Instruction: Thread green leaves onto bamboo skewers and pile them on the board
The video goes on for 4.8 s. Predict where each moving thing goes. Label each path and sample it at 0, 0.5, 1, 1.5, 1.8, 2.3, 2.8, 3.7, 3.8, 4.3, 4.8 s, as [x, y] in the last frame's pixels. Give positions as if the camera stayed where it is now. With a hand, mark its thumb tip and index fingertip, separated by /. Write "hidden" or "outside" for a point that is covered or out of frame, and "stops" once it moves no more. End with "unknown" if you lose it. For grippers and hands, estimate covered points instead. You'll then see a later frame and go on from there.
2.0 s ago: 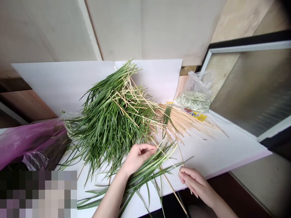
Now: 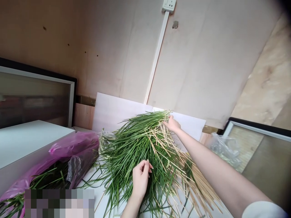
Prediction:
bamboo skewer: hidden hidden hidden [225, 185] outside outside outside [201, 217] [201, 217] outside outside
long green leaf: hidden hidden hidden hidden hidden hidden [190, 213] [180, 186] [179, 185] [174, 180] [176, 180]
left hand: [149, 160]/[152, 170] [152, 159]/[153, 168] [153, 160]/[155, 169] [157, 163]/[158, 172] [169, 172]/[169, 179] [200, 208]/outside outside [182, 188]/[181, 184] [180, 186]/[180, 183] [175, 181]/[176, 178] [182, 181]/[178, 179]
right hand: [164, 121]/[168, 119] [201, 153]/[202, 152] [207, 183]/[208, 181] [238, 204]/[242, 215] outside outside outside outside outside outside outside

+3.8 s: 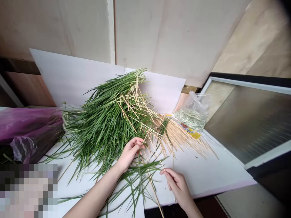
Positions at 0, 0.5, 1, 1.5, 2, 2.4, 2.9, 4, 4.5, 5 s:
long green leaf: [143, 143] [139, 140] [140, 140] [139, 140] [140, 140] [140, 141] [140, 140] [140, 141] [140, 142] [144, 149]
left hand: [143, 144]/[144, 142] [139, 141]/[142, 138] [143, 140]/[144, 138] [142, 140]/[143, 138] [143, 141]/[143, 139] [143, 141]/[143, 138] [143, 141]/[143, 138] [142, 139]/[142, 140] [143, 141]/[141, 144] [149, 148]/[146, 151]

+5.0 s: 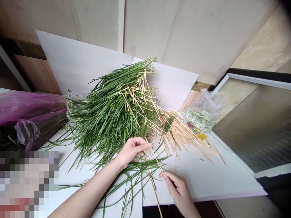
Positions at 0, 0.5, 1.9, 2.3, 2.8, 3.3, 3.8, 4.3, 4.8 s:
long green leaf: [147, 145] [157, 162] [154, 166] [154, 168] [155, 167] [155, 166] [155, 166] [154, 168] [153, 168]
long green leaf: hidden hidden hidden hidden hidden [148, 157] [147, 150] [145, 139] [144, 136]
left hand: [153, 145]/[149, 148] [165, 165]/[158, 167] [151, 153]/[150, 153] [149, 141]/[146, 143] [150, 144]/[143, 153] [151, 163]/[153, 159] [149, 154]/[151, 148] [150, 140]/[148, 142] [147, 136]/[146, 134]

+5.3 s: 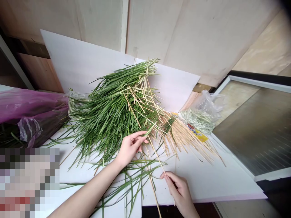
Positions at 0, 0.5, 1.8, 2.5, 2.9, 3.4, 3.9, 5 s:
long green leaf: [145, 136] [145, 135] [145, 135] [145, 135] [145, 135] [145, 136] [145, 137] [151, 152]
left hand: [148, 137]/[149, 133] [148, 137]/[149, 131] [147, 136]/[149, 132] [148, 136]/[149, 132] [148, 136]/[149, 132] [148, 137]/[149, 133] [149, 137]/[149, 136] [155, 149]/[155, 151]

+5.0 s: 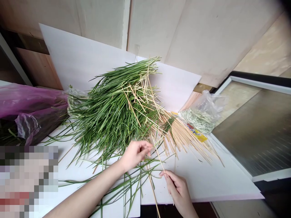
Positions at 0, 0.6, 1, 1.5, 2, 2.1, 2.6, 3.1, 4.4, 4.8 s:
long green leaf: [150, 151] [153, 160] [154, 162] hidden hidden hidden hidden hidden hidden hidden
long green leaf: hidden hidden [150, 155] [148, 143] [146, 137] [146, 135] stops
left hand: [154, 148]/[154, 150] [155, 152]/[155, 159] [149, 161]/[150, 162] [152, 146]/[150, 143] [150, 139]/[148, 136] [149, 138]/[147, 135] [147, 134]/[146, 136] [146, 135]/[144, 133] [147, 135]/[147, 134] [147, 136]/[148, 135]

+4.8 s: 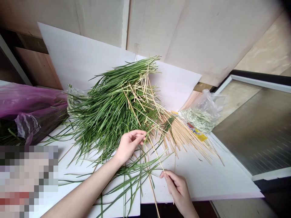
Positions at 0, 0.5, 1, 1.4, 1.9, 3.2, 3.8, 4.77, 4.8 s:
long green leaf: [145, 134] [146, 135] [146, 134] [146, 134] [146, 135] [153, 159] hidden hidden hidden
left hand: [147, 135]/[148, 134] [147, 135]/[148, 135] [147, 135]/[148, 134] [146, 135]/[148, 135] [146, 137]/[149, 137] [148, 150]/[152, 147] [147, 137]/[147, 134] [144, 138]/[148, 137] [144, 138]/[148, 137]

